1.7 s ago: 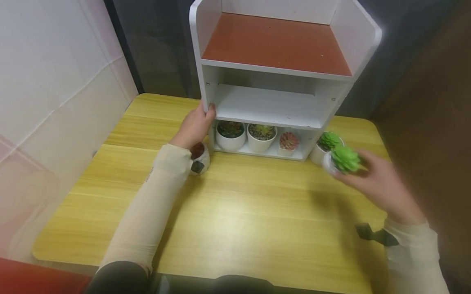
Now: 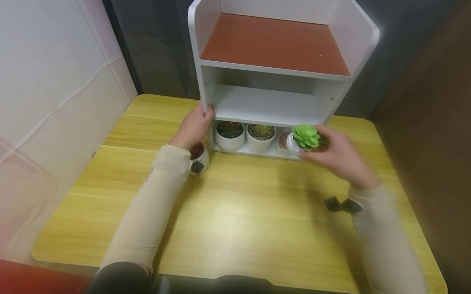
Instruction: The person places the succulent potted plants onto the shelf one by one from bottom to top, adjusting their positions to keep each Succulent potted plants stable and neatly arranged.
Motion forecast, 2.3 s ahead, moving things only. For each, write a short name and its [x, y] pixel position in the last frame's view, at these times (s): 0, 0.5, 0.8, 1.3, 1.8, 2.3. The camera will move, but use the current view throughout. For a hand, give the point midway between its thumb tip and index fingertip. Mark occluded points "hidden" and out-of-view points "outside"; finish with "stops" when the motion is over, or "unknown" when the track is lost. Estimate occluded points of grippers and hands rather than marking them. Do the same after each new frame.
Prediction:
green succulent in small ribbed white pot: [302, 139] [296, 136] [294, 134] [288, 133] [282, 131] [275, 131]
right hand: [288, 144] [283, 140] [281, 137] [275, 136] [269, 134] [261, 134]

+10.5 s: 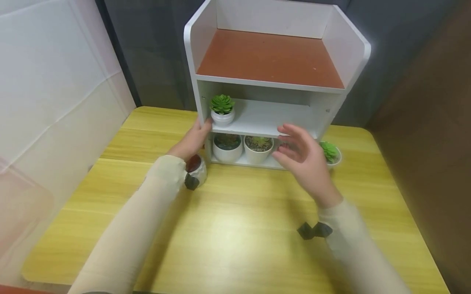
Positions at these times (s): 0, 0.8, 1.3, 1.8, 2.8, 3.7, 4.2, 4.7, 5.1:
right hand: [268, 139] [276, 154] [287, 164] [294, 164] [314, 171] [325, 175] [326, 171] [330, 162] [328, 155]

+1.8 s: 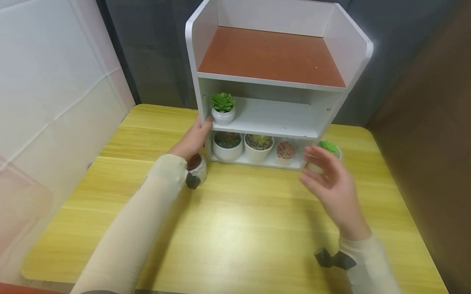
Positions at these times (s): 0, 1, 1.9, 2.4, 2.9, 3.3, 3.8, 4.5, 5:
right hand: [294, 163] [315, 169] [325, 173] [327, 170] [330, 160] [328, 154] [321, 150] [318, 148] [315, 150]

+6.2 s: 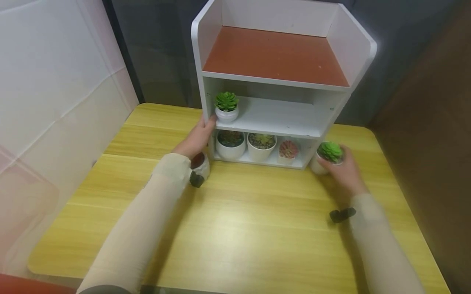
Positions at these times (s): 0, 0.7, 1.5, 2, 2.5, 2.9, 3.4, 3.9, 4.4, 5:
green succulent in tall white pot with pebbles: [327, 158] [330, 166] [329, 171] [327, 174] [321, 175] [312, 175] stops
right hand: [319, 151] [322, 160] [320, 165] [319, 169] [312, 170] [303, 170] [299, 169] stops

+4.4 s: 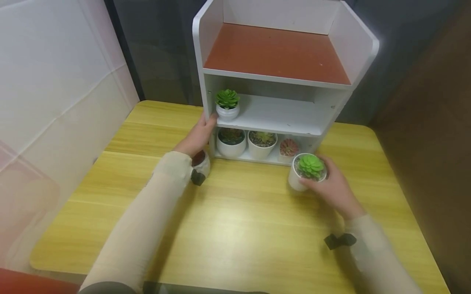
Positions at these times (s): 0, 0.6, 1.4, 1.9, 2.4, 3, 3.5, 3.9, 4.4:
green succulent in tall white pot with pebbles: [307, 171] [309, 172] [307, 149] [302, 133] [296, 120] [293, 113] [290, 111] [284, 109] [276, 105]
right hand: [297, 165] [299, 165] [298, 143] [292, 125] [286, 112] [280, 105] [275, 103] [270, 101] [262, 96]

